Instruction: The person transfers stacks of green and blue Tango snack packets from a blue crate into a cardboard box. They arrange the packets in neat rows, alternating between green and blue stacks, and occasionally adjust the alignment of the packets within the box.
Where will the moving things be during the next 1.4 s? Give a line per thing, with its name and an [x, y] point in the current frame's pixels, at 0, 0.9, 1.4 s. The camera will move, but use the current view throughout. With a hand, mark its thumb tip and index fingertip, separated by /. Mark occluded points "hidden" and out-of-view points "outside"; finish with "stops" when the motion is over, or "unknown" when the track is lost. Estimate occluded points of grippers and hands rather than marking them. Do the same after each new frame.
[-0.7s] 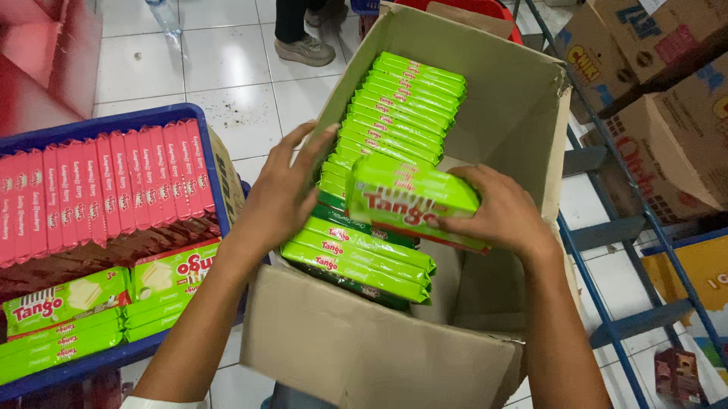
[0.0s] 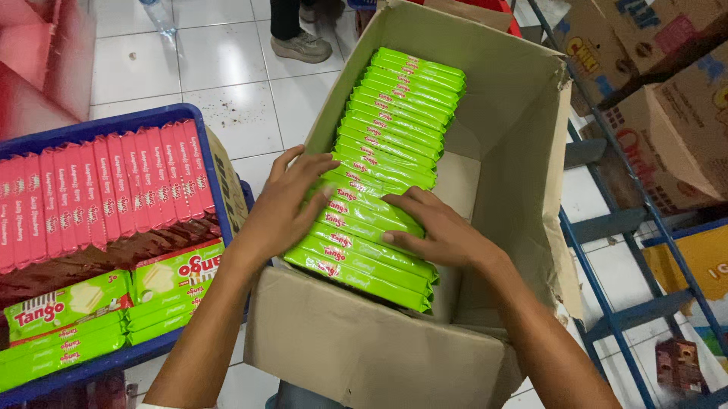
left hand: [332, 195]/[338, 170] [369, 240]/[340, 201] [371, 234]/[343, 197]
right hand: [385, 241]/[383, 202] [394, 234]/[397, 224] [400, 227]/[399, 223]

